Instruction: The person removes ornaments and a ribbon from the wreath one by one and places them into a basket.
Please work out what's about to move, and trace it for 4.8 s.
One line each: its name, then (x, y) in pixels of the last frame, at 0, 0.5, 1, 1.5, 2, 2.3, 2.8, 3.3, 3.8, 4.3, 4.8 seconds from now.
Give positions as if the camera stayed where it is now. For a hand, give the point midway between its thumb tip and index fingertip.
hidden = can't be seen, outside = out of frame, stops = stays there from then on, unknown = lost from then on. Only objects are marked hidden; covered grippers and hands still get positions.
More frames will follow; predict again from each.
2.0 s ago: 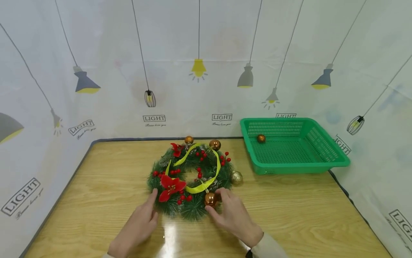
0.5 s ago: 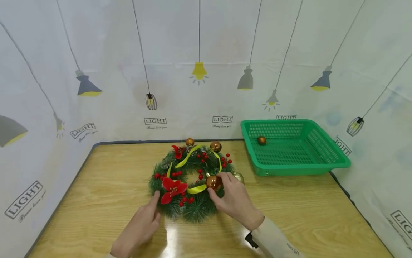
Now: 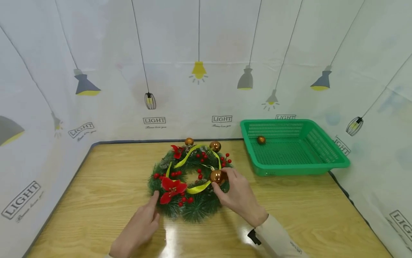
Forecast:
large shiny copper bauble: (218, 177) (224, 171) (237, 164) (256, 153) (269, 148) (277, 146) (288, 141) (291, 140) (285, 154) stops
right hand: (217, 175) (224, 170) (236, 162) (254, 153) (267, 148) (275, 145) (284, 142) (288, 141) (292, 139) (287, 142) (276, 146)

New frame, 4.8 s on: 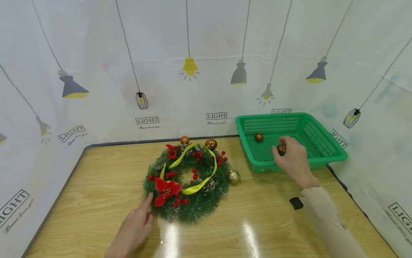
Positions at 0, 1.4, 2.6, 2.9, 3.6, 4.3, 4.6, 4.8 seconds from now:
pale gold glitter bauble: (234, 176) (234, 175) (233, 176) (233, 174) (233, 168) (232, 162) (231, 160) (232, 157)
right hand: (272, 143) (234, 171) (234, 176) (234, 174) (233, 170) (232, 165) (233, 162) (233, 159)

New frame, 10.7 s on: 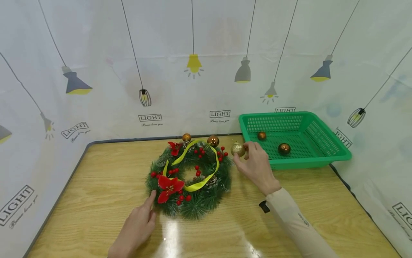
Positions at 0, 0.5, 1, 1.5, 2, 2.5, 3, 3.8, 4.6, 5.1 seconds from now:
pale gold glitter bauble: (238, 150) (241, 147) (249, 143) (260, 139) (271, 136) (281, 134) (288, 131) (301, 126) (264, 136) (264, 136)
right hand: (238, 150) (240, 148) (247, 144) (254, 140) (264, 139) (272, 137) (280, 134) (289, 130) (295, 128) (289, 135)

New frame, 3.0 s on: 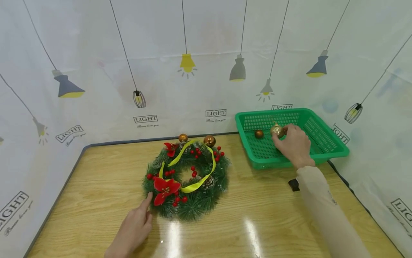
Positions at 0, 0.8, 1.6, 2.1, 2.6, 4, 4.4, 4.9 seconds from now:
pale gold glitter bauble: (277, 132) (291, 126) (251, 137) stops
right hand: (276, 133) (286, 128) (292, 126) (286, 133) (274, 136) (242, 154) (231, 164) (225, 173)

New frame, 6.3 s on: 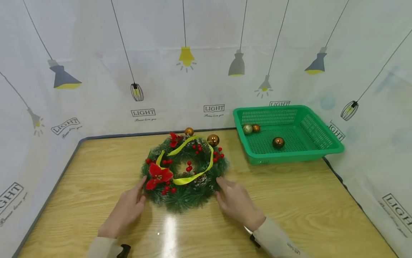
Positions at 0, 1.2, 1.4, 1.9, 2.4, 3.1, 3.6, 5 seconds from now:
left hand: (149, 182) (145, 176) (148, 189) (155, 193) (153, 191) (150, 186) (148, 180) (150, 173)
right hand: (217, 182) (222, 180) (226, 169) (222, 167) (221, 168) (220, 177) (218, 183) (216, 199)

